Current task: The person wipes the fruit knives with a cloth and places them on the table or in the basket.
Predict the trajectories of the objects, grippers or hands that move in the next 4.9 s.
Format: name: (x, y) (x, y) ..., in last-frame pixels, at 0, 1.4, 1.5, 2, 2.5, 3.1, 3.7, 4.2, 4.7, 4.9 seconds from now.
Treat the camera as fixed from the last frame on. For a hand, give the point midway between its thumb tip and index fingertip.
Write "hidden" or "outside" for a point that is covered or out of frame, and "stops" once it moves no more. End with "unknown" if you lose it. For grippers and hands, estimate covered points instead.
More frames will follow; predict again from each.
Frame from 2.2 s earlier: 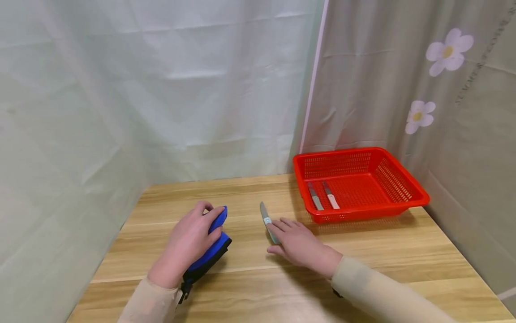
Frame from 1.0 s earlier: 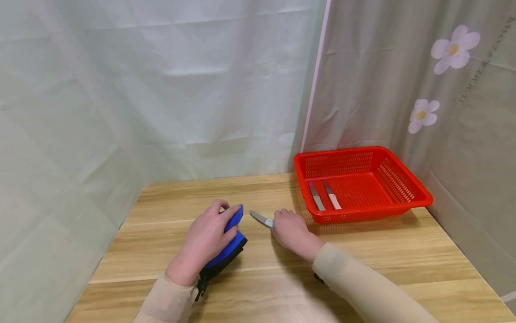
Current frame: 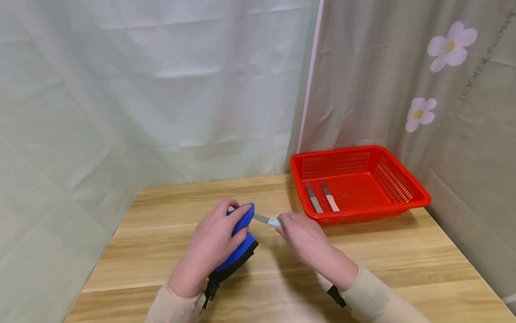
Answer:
blue cloth with black edge: (239, 240) (257, 238) (255, 238) (246, 235) (237, 230) (249, 233) (259, 239) (253, 237) (245, 234) (242, 232)
fruit knife with light blue handle: (274, 223) (283, 213) stops
left hand: (240, 217) (263, 219) (261, 219) (251, 213) (240, 208) (254, 211) (265, 219) (258, 216) (250, 211) (247, 209)
right hand: (269, 228) (279, 220) stops

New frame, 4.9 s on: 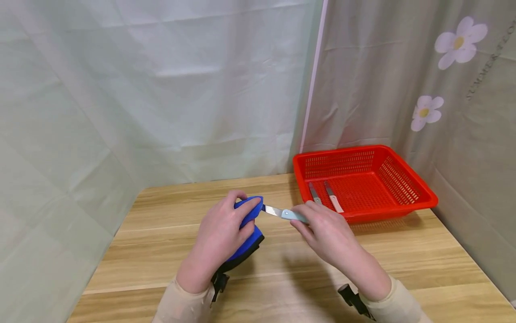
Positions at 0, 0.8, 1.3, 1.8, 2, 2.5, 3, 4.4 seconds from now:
blue cloth with black edge: (244, 233) (237, 230) (238, 230) (240, 231) (241, 232) (244, 233) (250, 236) (261, 242)
left hand: (249, 210) (238, 207) (239, 206) (242, 207) (244, 208) (247, 210) (255, 214) (266, 221)
right hand: (281, 220) (286, 217) (286, 217) (293, 219) (294, 219) (286, 218) (284, 219) (280, 221)

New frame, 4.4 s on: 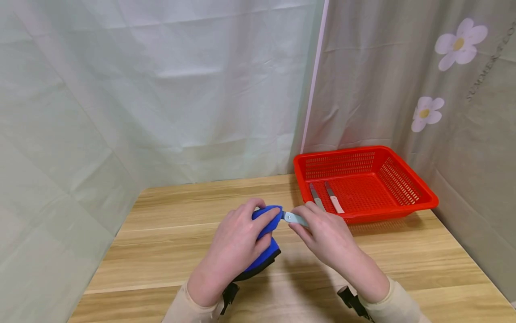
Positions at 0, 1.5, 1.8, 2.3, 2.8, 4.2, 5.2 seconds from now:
blue cloth with black edge: (262, 242) (241, 232) (245, 231) (264, 240) (265, 242) (253, 236) (245, 234)
left hand: (267, 221) (244, 208) (248, 209) (269, 220) (271, 223) (258, 214) (246, 209)

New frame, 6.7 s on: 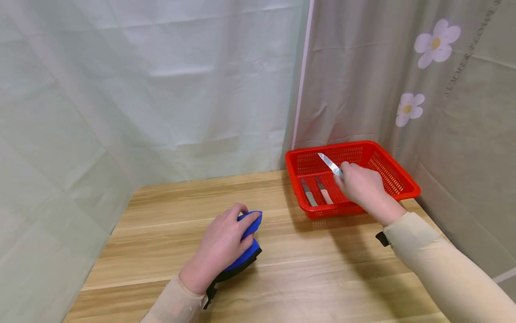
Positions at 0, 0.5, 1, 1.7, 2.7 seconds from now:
fruit knife with light blue handle: (337, 171) (338, 172) (340, 181) (338, 190) (337, 190)
left hand: (248, 225) (247, 226) (248, 226) (248, 226) (248, 236)
right hand: (334, 180) (334, 182) (336, 193) (333, 200) (331, 199)

